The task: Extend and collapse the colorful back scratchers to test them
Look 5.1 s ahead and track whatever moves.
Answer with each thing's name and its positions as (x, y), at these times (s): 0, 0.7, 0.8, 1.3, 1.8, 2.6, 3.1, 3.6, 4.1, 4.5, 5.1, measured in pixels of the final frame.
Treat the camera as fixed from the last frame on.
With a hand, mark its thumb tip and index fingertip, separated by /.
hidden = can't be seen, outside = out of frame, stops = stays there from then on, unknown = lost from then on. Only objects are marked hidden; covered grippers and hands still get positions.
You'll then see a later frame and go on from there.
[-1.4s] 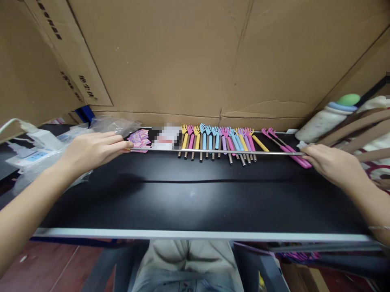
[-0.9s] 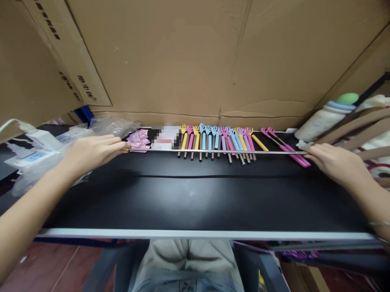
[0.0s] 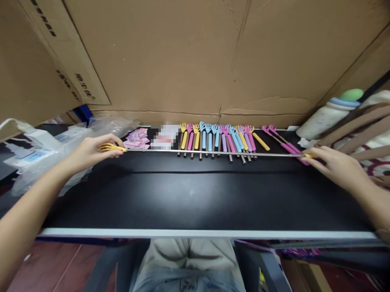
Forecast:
yellow telescopic back scratcher: (217, 152) (217, 149) (216, 149) (212, 153) (212, 163) (212, 167) (210, 161) (209, 153) (216, 152) (216, 151) (214, 165)
left hand: (122, 153)/(120, 149) (112, 144)/(113, 144) (112, 142)/(112, 142) (154, 147)/(151, 149) (181, 156)/(177, 158) (196, 165)/(190, 162) (151, 158)/(144, 157) (114, 148)/(117, 154) (119, 149)/(118, 152) (121, 150)/(118, 149) (189, 164)/(180, 168)
right hand: (301, 159)/(303, 158) (311, 156)/(312, 153) (311, 157)/(314, 152) (263, 158)/(264, 156) (235, 163)/(238, 165) (214, 169)/(218, 167) (264, 162)/(266, 160) (295, 160)/(294, 158) (305, 160)/(303, 157) (300, 161)/(300, 159) (235, 167)/(236, 169)

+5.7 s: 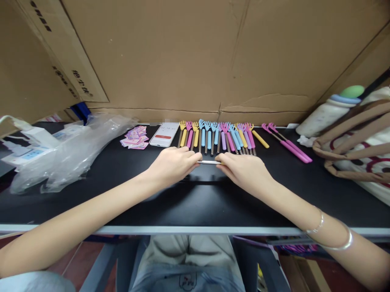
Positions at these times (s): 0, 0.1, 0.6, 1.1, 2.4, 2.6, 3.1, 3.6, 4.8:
yellow telescopic back scratcher: (212, 162) (211, 162) (209, 159) (212, 150) (218, 146) (210, 143) (214, 150) (208, 157) (209, 159)
left hand: (198, 161)/(193, 162) (199, 161)/(194, 161) (146, 157)/(140, 157) (116, 146)/(110, 147) (116, 146)/(112, 146) (125, 140)/(123, 140) (160, 148)/(158, 147) (188, 156)/(185, 155) (199, 159)/(190, 158)
right hand: (219, 163)/(221, 163) (217, 164)/(218, 162) (267, 163)/(267, 162) (302, 155)/(299, 154) (337, 136)/(331, 150) (305, 140)/(308, 147) (281, 146)/(283, 151) (246, 149)/(247, 157) (212, 161)/(216, 161)

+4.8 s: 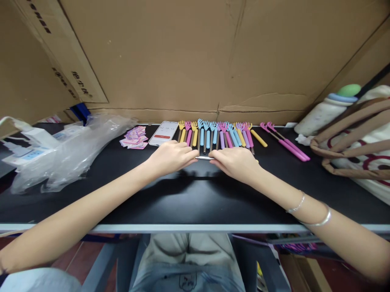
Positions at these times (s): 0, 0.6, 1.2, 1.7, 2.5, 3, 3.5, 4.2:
yellow telescopic back scratcher: (207, 158) (206, 159) (206, 145) (211, 145) (218, 141) (215, 143) (215, 147) (216, 139)
left hand: (197, 158)/(189, 157) (192, 157)/(184, 157) (172, 145)/(166, 145) (145, 144)/(137, 144) (122, 138)/(121, 139) (121, 145)/(122, 143) (119, 145)/(117, 141) (105, 132)/(107, 128)
right hand: (210, 159)/(215, 159) (211, 158)/(219, 159) (232, 149)/(238, 147) (270, 147)/(274, 145) (301, 149)/(304, 145) (298, 153)/(297, 147) unknown

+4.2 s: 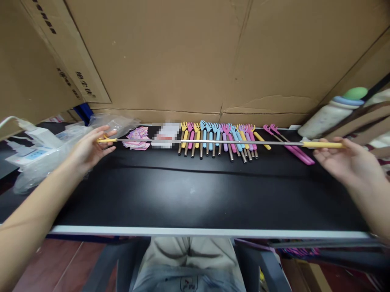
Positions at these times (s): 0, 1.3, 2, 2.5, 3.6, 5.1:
yellow telescopic back scratcher: (219, 142) (216, 150) (210, 153) (208, 152) (215, 162) (216, 147)
left hand: (107, 133)/(110, 128) (160, 144)/(151, 136) (183, 148)/(176, 140) (186, 150)/(180, 138) (199, 161)/(191, 161) (120, 142)/(115, 141)
right hand: (337, 142)/(336, 141) (271, 149)/(284, 145) (238, 150)/(245, 152) (236, 150)/(242, 153) (215, 163)/(221, 163) (304, 155)/(310, 158)

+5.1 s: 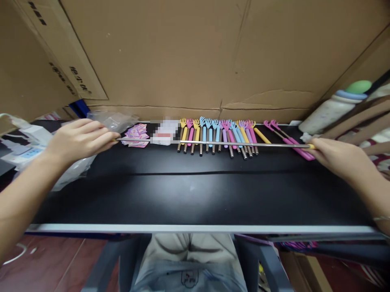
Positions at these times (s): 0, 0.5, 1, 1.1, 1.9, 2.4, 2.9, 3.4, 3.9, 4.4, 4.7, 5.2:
yellow telescopic back scratcher: (216, 144) (216, 153) (217, 164) (217, 164) (218, 150) (210, 140) (213, 141) (211, 145) (215, 159) (216, 163) (218, 166) (216, 148)
left hand: (119, 139)/(113, 138) (174, 150)/(165, 151) (201, 161)/(194, 165) (201, 162)/(194, 165) (164, 146)/(153, 149) (116, 133)/(102, 138) (115, 137)/(106, 138) (147, 141)/(137, 143) (188, 156)/(177, 159) (202, 161)/(191, 164) (200, 162)/(189, 163) (150, 146)/(140, 146)
right hand: (306, 151)/(312, 154) (251, 156)/(261, 159) (222, 165)/(230, 167) (222, 165)/(228, 167) (264, 153)/(273, 155) (296, 146)/(303, 150) (302, 150)/(308, 150) (269, 149)/(278, 151) (240, 161)/(249, 164) (225, 164)/(231, 166) (224, 165)/(230, 167) (271, 152)/(285, 153)

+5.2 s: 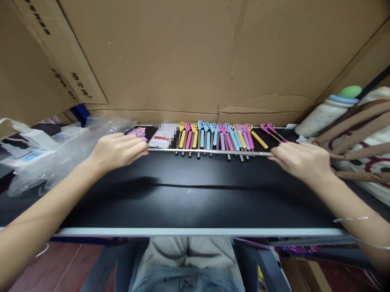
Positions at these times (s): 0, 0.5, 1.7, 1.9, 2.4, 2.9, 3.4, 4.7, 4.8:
yellow telescopic back scratcher: (213, 152) (218, 142) (218, 139) (214, 143) (210, 155) (211, 162) (210, 160) (218, 141) (219, 143)
left hand: (148, 149)/(138, 150) (123, 135)/(114, 138) (122, 136)/(122, 134) (134, 141)/(134, 140) (174, 156)/(172, 155) (195, 163)/(192, 163) (193, 161)/(191, 159) (122, 141)/(122, 141) (123, 142)/(120, 142)
right hand: (266, 155)/(280, 156) (306, 146)/(315, 150) (305, 146)/(307, 143) (291, 148)/(292, 146) (240, 158)/(238, 157) (221, 165)/(221, 165) (224, 164)/(223, 161) (310, 149)/(307, 145) (309, 150)/(306, 146)

